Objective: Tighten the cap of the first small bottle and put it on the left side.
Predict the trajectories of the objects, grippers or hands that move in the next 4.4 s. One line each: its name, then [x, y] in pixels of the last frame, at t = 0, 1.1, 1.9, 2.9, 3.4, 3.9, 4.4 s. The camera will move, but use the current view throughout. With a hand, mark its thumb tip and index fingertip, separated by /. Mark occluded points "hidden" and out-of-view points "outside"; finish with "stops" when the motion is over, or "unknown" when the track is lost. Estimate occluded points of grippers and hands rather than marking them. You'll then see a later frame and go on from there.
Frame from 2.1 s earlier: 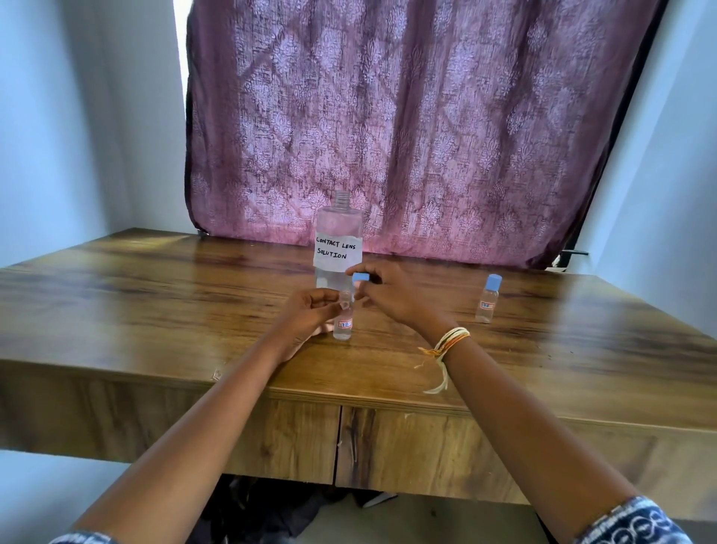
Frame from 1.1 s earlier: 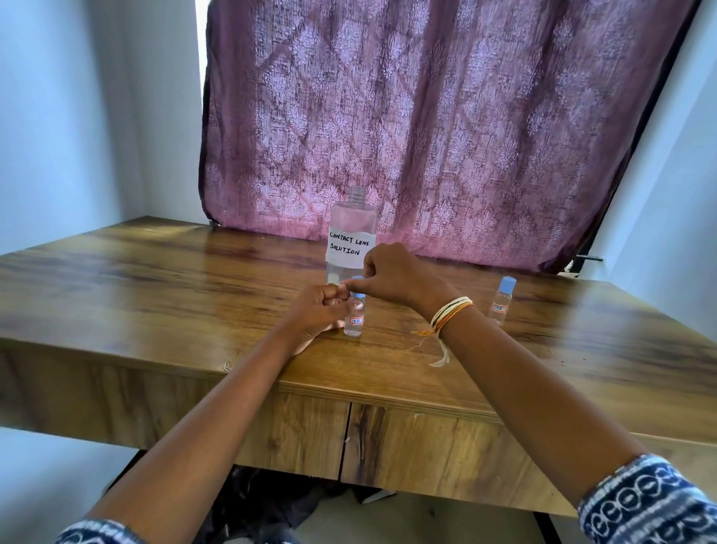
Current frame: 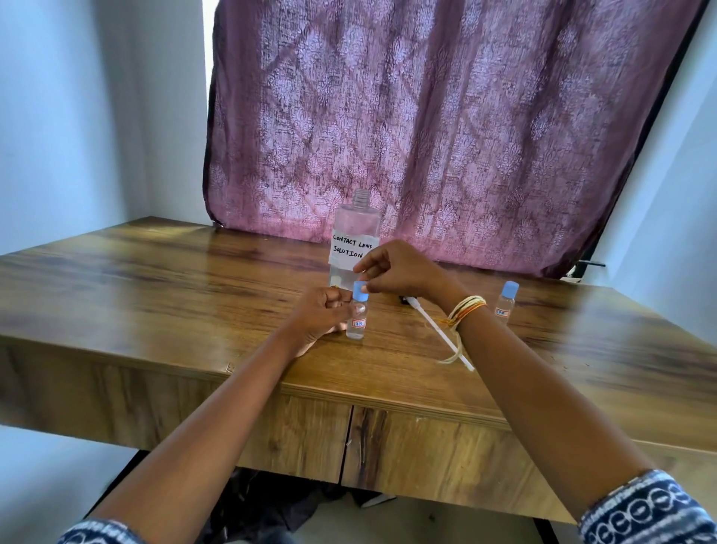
small clear bottle: [357, 321] [357, 321] [356, 321] [315, 294] [293, 281] stops
small blue cap: [361, 290] [362, 291] [361, 291] [317, 271] [294, 256] stops
left hand: [364, 311]/[365, 306] [366, 311]/[364, 305] [363, 308]/[365, 300] [309, 293]/[310, 283] [283, 295]/[284, 286] [318, 308]/[326, 306] [426, 306]/[432, 305]
right hand: [368, 288]/[359, 272] [361, 302]/[365, 269] [359, 302]/[354, 280] [307, 309]/[315, 292] [286, 292]/[295, 284] [339, 322]/[338, 307] [466, 305]/[460, 303]

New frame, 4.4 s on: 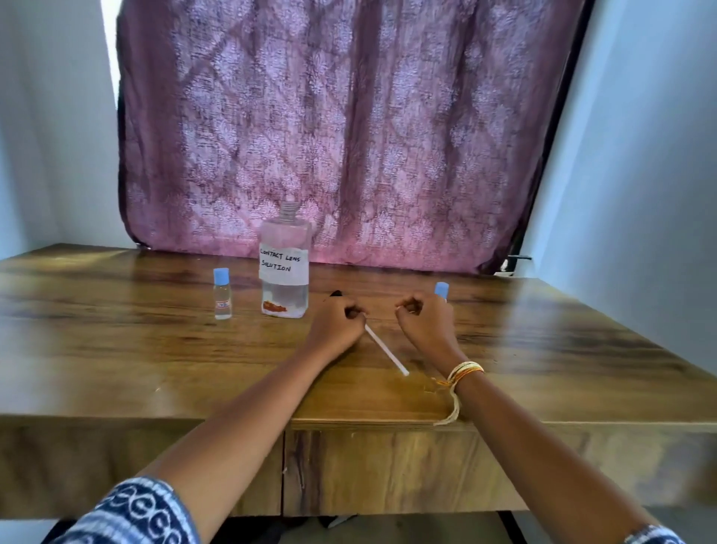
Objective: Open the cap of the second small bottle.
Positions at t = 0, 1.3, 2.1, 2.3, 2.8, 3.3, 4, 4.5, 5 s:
small clear bottle: hidden [317, 325] [314, 327] [314, 327] [313, 329] [314, 329] [311, 327] [291, 316] [282, 313]
small blue cap: [441, 289] [322, 297] [315, 295] [315, 296] [315, 298] [315, 298] [339, 281] [338, 320] [336, 323]
left hand: [361, 314]/[368, 313] [313, 322]/[315, 306] [315, 326]/[318, 314] [314, 328]/[317, 316] [317, 330]/[319, 320] [317, 330]/[319, 320] [316, 330]/[314, 318] [294, 326]/[287, 306] [287, 310]/[279, 302]
right hand: [400, 309]/[394, 309] [316, 330]/[320, 303] [302, 305]/[307, 295] [311, 304]/[311, 290] [311, 312]/[315, 289] [302, 312]/[315, 286] [340, 287]/[334, 283] [328, 330]/[332, 320] [329, 313]/[332, 301]

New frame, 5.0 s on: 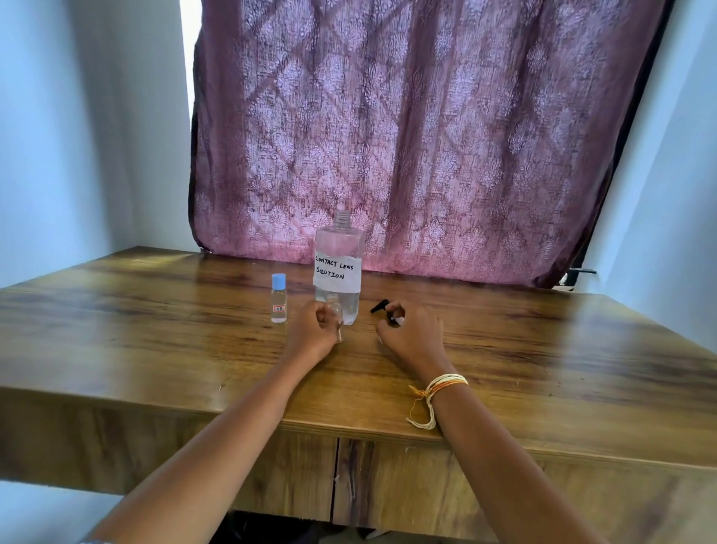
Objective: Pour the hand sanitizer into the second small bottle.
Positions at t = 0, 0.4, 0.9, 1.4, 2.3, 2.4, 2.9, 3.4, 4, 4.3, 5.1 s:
small clear bottle: [334, 320] [317, 316] stops
large clear labelled bottle: [337, 271] [337, 271] [338, 273] [361, 268] [370, 280] [371, 281] [373, 281] [370, 279] [370, 275] stops
left hand: [339, 317]/[331, 308] [322, 314]/[316, 302] [324, 314]/[320, 310] [324, 311]/[318, 303] [325, 307]/[326, 301] [325, 305]/[326, 299] [324, 307]/[325, 301] [324, 306]/[326, 301] [323, 304]/[323, 296] stops
right hand: [380, 322]/[383, 310] [344, 280]/[377, 252] [325, 249]/[332, 239] [339, 269]/[349, 235] [348, 304]/[339, 260] [347, 303]/[339, 261] [351, 303]/[341, 263] [348, 302]/[337, 266] [349, 299]/[338, 263] stops

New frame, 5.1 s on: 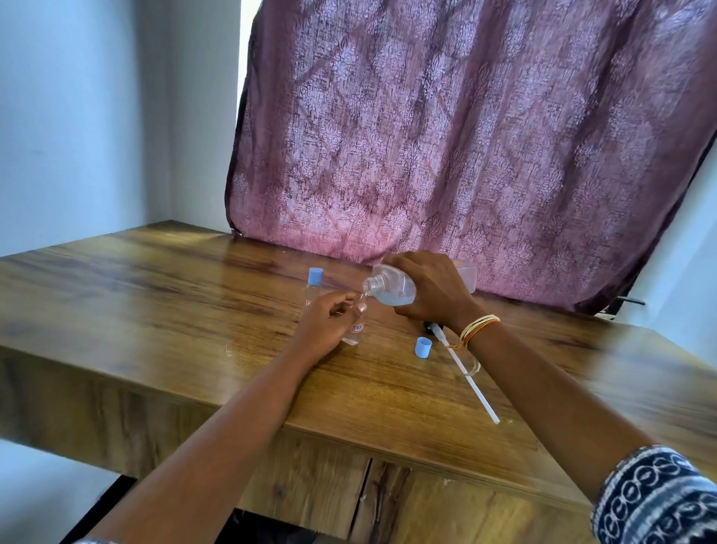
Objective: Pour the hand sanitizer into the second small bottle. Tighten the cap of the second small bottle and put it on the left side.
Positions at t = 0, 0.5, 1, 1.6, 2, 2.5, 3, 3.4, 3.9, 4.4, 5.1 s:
small blue cap: [422, 348] [422, 348] [422, 348] [422, 348] [422, 348] [422, 348] [422, 348] [422, 348] [422, 348] [406, 328] [377, 295]
large clear labelled bottle: [419, 282] [417, 281] [417, 282] [418, 281] [413, 286] [411, 268] [389, 278] stops
left hand: [363, 307]/[362, 296] [363, 306]/[364, 296] [362, 306]/[362, 296] [364, 307]/[363, 296] [364, 308]/[362, 297] [363, 307]/[364, 299] [359, 310]/[362, 300] [360, 311]/[363, 300] [372, 323]/[368, 309] [373, 336]/[364, 311] [374, 330]/[367, 315]
right hand: [392, 304]/[385, 264] [389, 303]/[385, 264] [387, 303]/[382, 265] [390, 303]/[383, 263] [385, 303]/[383, 261] [386, 266]/[404, 226] [379, 253]/[378, 235] [379, 256]/[377, 234] [419, 298]/[429, 293] [386, 306]/[380, 298] [378, 302]/[383, 288]

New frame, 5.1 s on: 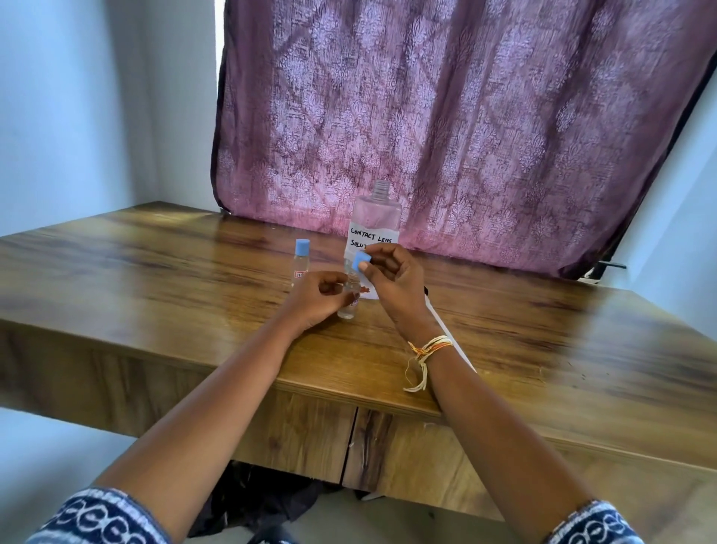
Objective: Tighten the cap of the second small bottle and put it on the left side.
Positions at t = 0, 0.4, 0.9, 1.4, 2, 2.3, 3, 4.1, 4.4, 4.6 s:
small clear bottle: [350, 297] [350, 297] [350, 299] [351, 301] [351, 301] [351, 301] [351, 301] [333, 288] stops
small blue cap: [361, 261] [355, 268] [356, 270] [355, 274] [355, 274] [355, 273] [356, 273] [337, 265] [337, 260] [337, 258]
left hand: [359, 295]/[353, 282] [358, 295]/[358, 280] [359, 297]/[358, 284] [358, 299]/[359, 288] [358, 298]/[358, 286] [357, 298]/[358, 287] [356, 298]/[353, 285] [337, 275]/[340, 257] [370, 217]/[359, 193] [390, 182]/[363, 159]
right hand: [362, 268]/[366, 254] [352, 276]/[359, 260] [352, 279]/[361, 259] [357, 280]/[364, 255] [357, 279]/[366, 248] [353, 279]/[365, 250] [352, 291]/[357, 268] [357, 299]/[357, 296] [409, 273]/[420, 279] [411, 277]/[423, 281]

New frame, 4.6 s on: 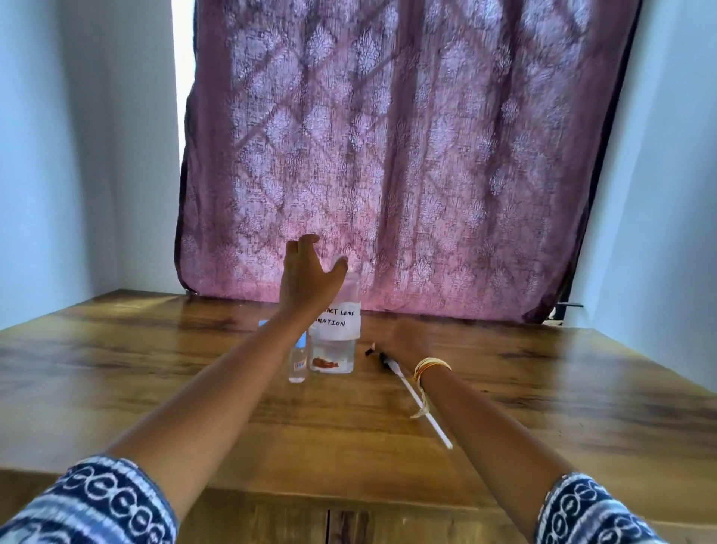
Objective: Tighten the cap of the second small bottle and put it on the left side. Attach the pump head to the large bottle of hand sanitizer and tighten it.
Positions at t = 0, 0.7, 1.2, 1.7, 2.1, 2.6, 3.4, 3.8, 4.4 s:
large clear labelled bottle: [336, 320] [335, 320] [335, 319] [334, 319] [334, 320] [333, 319] [362, 333] [372, 343] [370, 340]
black pump head with white tube: [395, 368] [394, 259] [374, 166] [370, 141] [354, 158] [339, 251] [366, 265] [376, 271] [377, 271]
left hand: [344, 259]/[318, 240] [351, 273]/[342, 277] [346, 274]/[342, 280] [353, 274]/[344, 275] [355, 276]/[345, 277] [351, 272]/[341, 273] [388, 305]/[370, 282] [396, 309]/[373, 288] [386, 316]/[379, 312]
right hand: [378, 346]/[391, 349] [382, 238]/[391, 244] [374, 141]/[372, 156] [372, 115]/[371, 126] [352, 139]/[354, 146] [336, 242]/[337, 238] [364, 261]/[362, 257] [375, 265]/[369, 259] [376, 270]/[370, 260]

